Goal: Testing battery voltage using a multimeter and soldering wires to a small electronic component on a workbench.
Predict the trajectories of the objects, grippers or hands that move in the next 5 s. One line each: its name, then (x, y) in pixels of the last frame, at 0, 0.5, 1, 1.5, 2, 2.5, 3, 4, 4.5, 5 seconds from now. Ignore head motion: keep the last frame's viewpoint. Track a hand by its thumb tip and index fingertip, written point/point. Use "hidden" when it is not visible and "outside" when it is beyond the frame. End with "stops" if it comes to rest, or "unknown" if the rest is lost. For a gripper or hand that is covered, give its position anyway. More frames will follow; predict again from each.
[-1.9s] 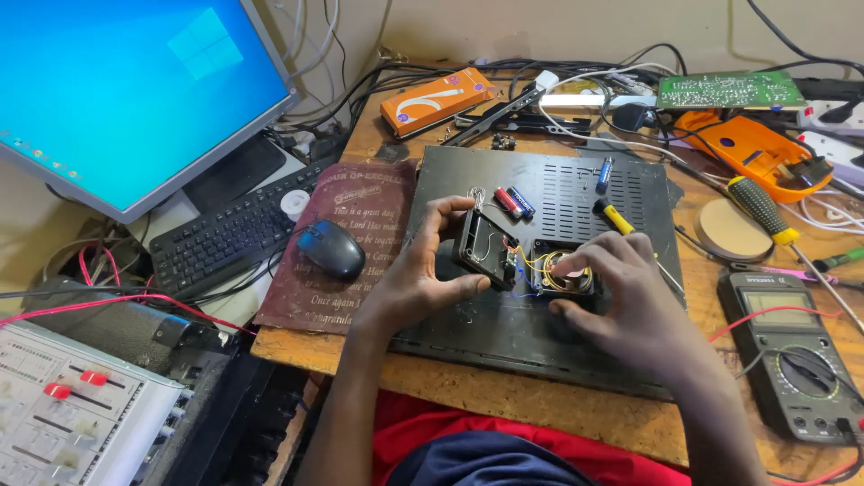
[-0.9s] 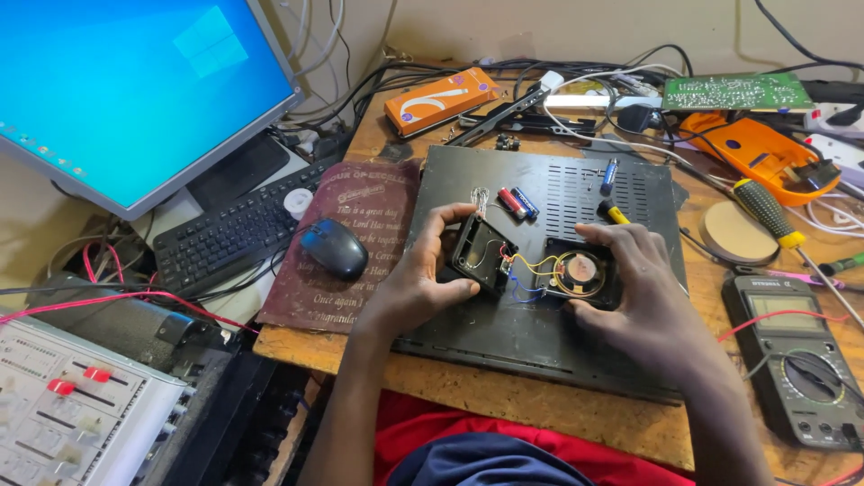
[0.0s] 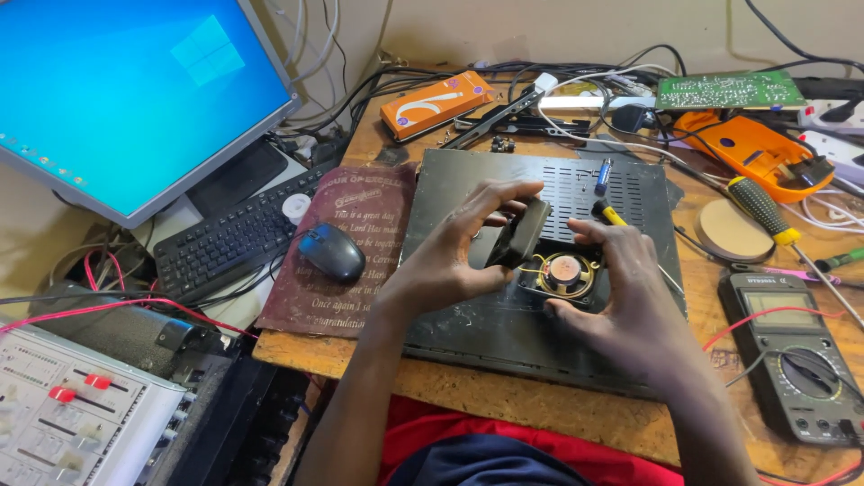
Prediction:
black battery holder casing half: (521, 234) (557, 243) (528, 234) (513, 254) (534, 261) (579, 278) (585, 285) (582, 291) (593, 294) (595, 284)
black casing half with speaker: (564, 274) (570, 287) (588, 289) (588, 292) (612, 310) stops
blue AA battery: (603, 177) (603, 177) (603, 177) (603, 177) (625, 167) (647, 157) (609, 274) (596, 287) (604, 293) (604, 283)
left hand: (508, 273)/(541, 185) (556, 281)/(583, 190) (508, 228)/(529, 194) (505, 277)/(507, 202) (532, 309)/(529, 218) (595, 310)/(576, 240) (602, 316)/(585, 229) (601, 314)/(593, 239) (605, 318)/(599, 247) (602, 317)/(590, 232)
right hand: (556, 309)/(568, 223) (550, 314)/(611, 204) (582, 325)/(617, 217) (587, 330)/(595, 228) (600, 167)/(625, 156) (649, 170)/(645, 148) (619, 278)/(616, 256) (591, 268)/(610, 261) (594, 281)/(600, 251) (614, 233)/(609, 216)

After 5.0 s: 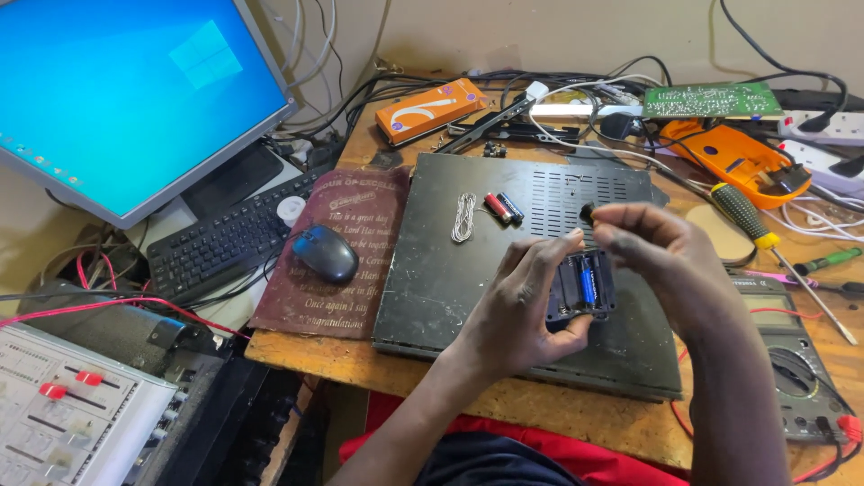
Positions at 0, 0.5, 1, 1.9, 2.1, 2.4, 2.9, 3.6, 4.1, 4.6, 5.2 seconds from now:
black battery holder casing half: (579, 285) (574, 283) (564, 270) (557, 275) (556, 276) (560, 276) stops
blue AA battery: (589, 285) (580, 279) (572, 266) (569, 269) (570, 276) (577, 275) (583, 265) (717, 299) (792, 313) (692, 268) (821, 331)
blue AA battery: (510, 207) (511, 205) (581, 183) hidden hidden hidden (632, 240) outside outside (809, 370) outside
red multimeter test lead: (769, 311) (769, 311) (769, 311) (769, 311) (769, 311) (769, 311) (769, 311) (763, 319) (804, 312) (839, 314) (807, 362)
left hand: (586, 318)/(574, 235) (587, 312)/(562, 225) (585, 304)/(545, 230) (586, 312)/(545, 229) (586, 309)/(549, 222) (583, 314)/(554, 226) (585, 316)/(551, 228) (704, 305)/(719, 274) (766, 349)/(782, 299) (693, 308)/(659, 240) (800, 367)/(805, 313)
right hand: (599, 237)/(594, 220) (514, 225)/(499, 200) (584, 197)/(584, 161) (582, 251)/(568, 243) (577, 256)/(567, 241) (586, 257)/(582, 249) (596, 252)/(604, 227) (813, 285)/(794, 273) (858, 313)/(825, 302) (731, 332)/(706, 313) (809, 385)/(815, 377)

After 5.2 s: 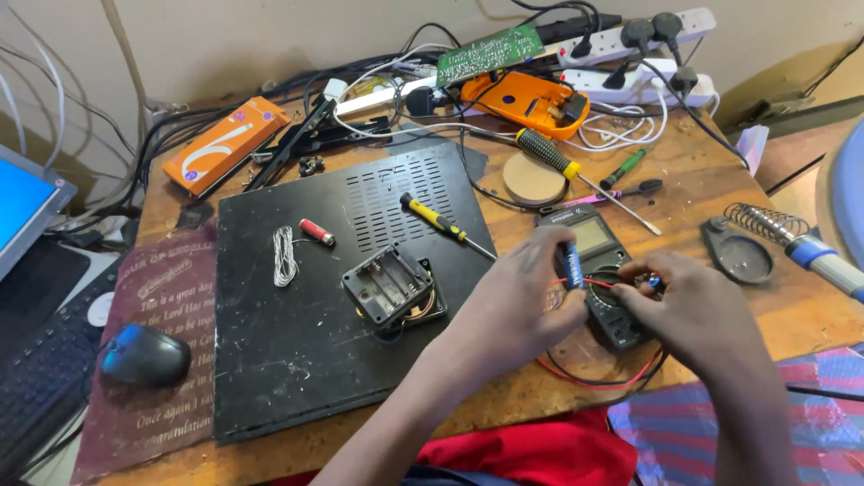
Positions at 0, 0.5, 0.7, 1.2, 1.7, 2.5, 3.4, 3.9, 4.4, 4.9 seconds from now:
blue AA battery: (571, 265) (580, 276) (581, 278) (580, 278) hidden hidden hidden (561, 245) (518, 314) (485, 288)
blue AA battery: (653, 282) (640, 286) (635, 286) (645, 305) (681, 312) (672, 323) (672, 321) (697, 323) (673, 341) (673, 393)
red multimeter test lead: (597, 282) (612, 269) (597, 261) (608, 274) (627, 294) (601, 373) (679, 306) (622, 301) (582, 361) (492, 374)
black multimeter test lead: (594, 379) (594, 379) (594, 379) (594, 379) (636, 267) (628, 280) (633, 288) (627, 266) (584, 318) (557, 280)
left hand: (581, 296)/(575, 242) (583, 297)/(572, 253) (581, 296)/(571, 255) (585, 295)/(572, 267) (612, 297)/(608, 282) (613, 288)/(609, 284) (610, 298)/(618, 289) (586, 252)/(591, 241) (564, 310)/(578, 306) (516, 288)/(522, 260)
right hand: (616, 294)/(622, 283) (597, 281)/(623, 293) (603, 278)/(628, 298) (601, 299)/(619, 303) (653, 284)/(655, 271) (636, 300)/(636, 297) (641, 302)/(640, 298) (658, 292)/(653, 286) (607, 331)/(635, 273) (604, 362)/(593, 349)

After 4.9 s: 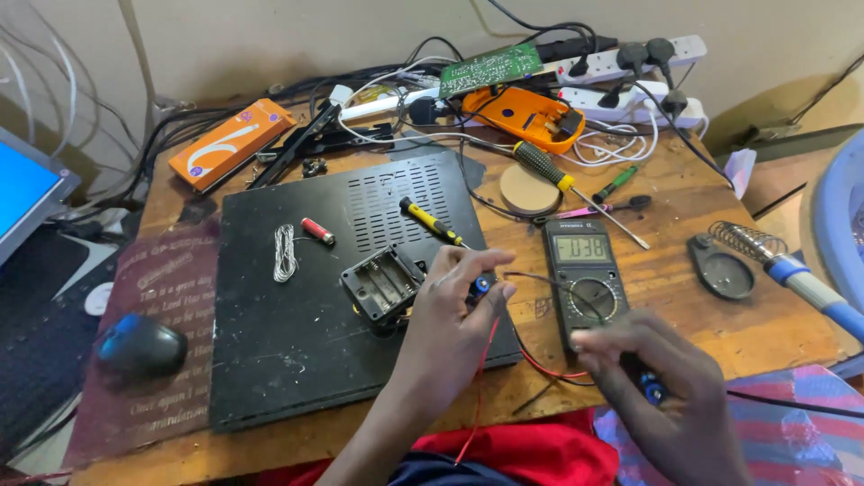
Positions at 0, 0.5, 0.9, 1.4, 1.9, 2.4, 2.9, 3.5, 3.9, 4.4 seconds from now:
blue AA battery: (479, 288) (470, 326) (466, 323) stops
blue AA battery: (651, 387) (602, 375) (570, 367) (564, 357) (608, 364) (575, 356) (550, 351) (544, 352) stops
red multimeter test lead: (483, 364) (495, 330) (564, 298) (551, 290) (588, 307) (491, 348) (529, 309) (500, 314) (497, 324) (500, 325)
black multimeter test lead: (547, 279) (536, 281) (518, 383) (510, 382) (565, 385) (492, 364) (485, 395) (476, 401) (479, 409) (480, 409)
left hand: (508, 286)/(515, 261) (455, 338)/(472, 318) (465, 336)/(473, 312) (476, 373)/(479, 358) (505, 416)/(514, 405) (462, 390)/(474, 386) (432, 353)/(429, 348) (422, 342)/(420, 338) (430, 334)/(427, 333) (431, 333)/(428, 333)
right hand: (589, 358)/(579, 345) (474, 423)/(458, 417) (578, 330)/(567, 320) (591, 315)/(563, 314) (632, 321)/(598, 315) (489, 385)/(482, 359) (512, 323)/(526, 302) (507, 327)/(510, 338) (498, 331)/(499, 343) (502, 331)/(505, 348)

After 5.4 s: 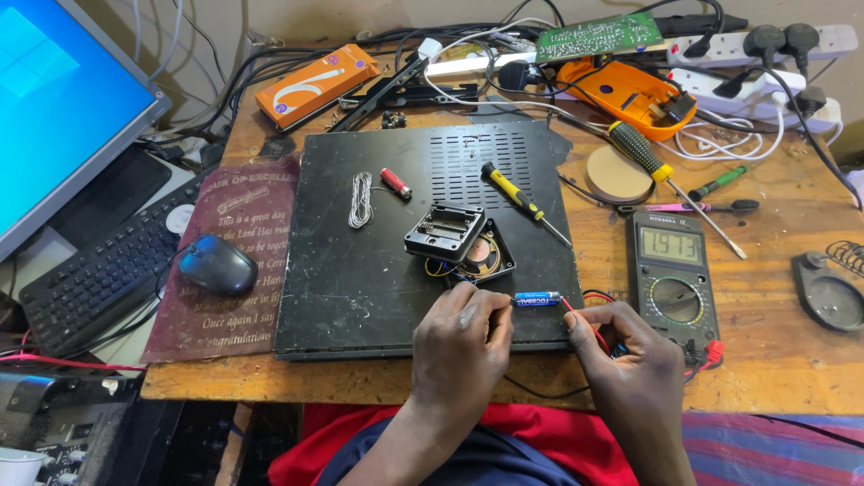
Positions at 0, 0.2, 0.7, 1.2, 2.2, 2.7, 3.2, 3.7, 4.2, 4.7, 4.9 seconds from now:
blue AA battery: (536, 298) (536, 298) (536, 298) (536, 298) (480, 313) (477, 304) stops
blue AA battery: (620, 350) (620, 349) (626, 350) (636, 368) hidden hidden hidden (546, 313) stops
red multimeter test lead: (575, 313) (575, 313) (582, 309) (604, 307) (525, 278) (592, 266) (628, 270) (603, 275) (594, 331) stops
black multimeter test lead: (537, 393) (537, 392) (536, 391) (535, 400) (509, 409) (542, 435) (662, 385) (557, 414) (540, 424) stops
left hand: (505, 304)/(503, 306) (505, 304)/(503, 305) (497, 307)/(497, 301) (506, 323)/(504, 318) (458, 326)/(481, 282) (526, 354)/(538, 336) (525, 400)/(543, 396) (526, 320)/(543, 300) (504, 332)/(505, 335) (508, 321)/(507, 329) (512, 321)/(507, 331)
right hand: (574, 319)/(574, 338) (574, 319)/(573, 337) (584, 319)/(583, 333) (604, 327)/(596, 324) (513, 296)/(515, 294) (579, 273)/(573, 259) (610, 274)/(594, 274) (597, 295)/(609, 281) (595, 332)/(600, 345) stops

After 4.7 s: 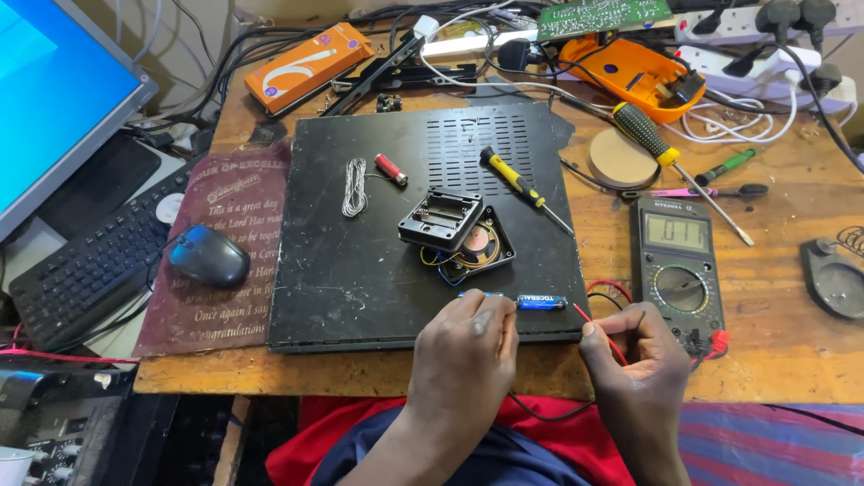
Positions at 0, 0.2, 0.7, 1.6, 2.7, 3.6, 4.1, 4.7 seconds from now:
red AA battery: (390, 169) (390, 169) (390, 169) (390, 169) (390, 169) (397, 170) (580, 285) hidden
red multimeter test lead: (594, 325) (594, 325) (589, 324) (588, 325) (616, 337) (695, 327) (715, 334) (679, 358)
black multimeter test lead: (543, 416) (544, 417) (547, 419) (547, 420) (600, 304) (613, 292) (634, 292) (620, 300)
left hand: (508, 313)/(507, 322) (512, 313)/(507, 324) (512, 311)/(511, 326) (514, 315)/(515, 323) (560, 321)/(543, 283) (389, 182)/(407, 168) (573, 300)/(567, 287) (604, 314)/(597, 303)
right hand: (593, 326)/(598, 341) (592, 327)/(598, 342) (588, 328)/(595, 343) (587, 328)/(596, 347) (559, 345)/(559, 336) (636, 314)/(638, 322) (654, 314)/(656, 321) (610, 335)/(620, 334)

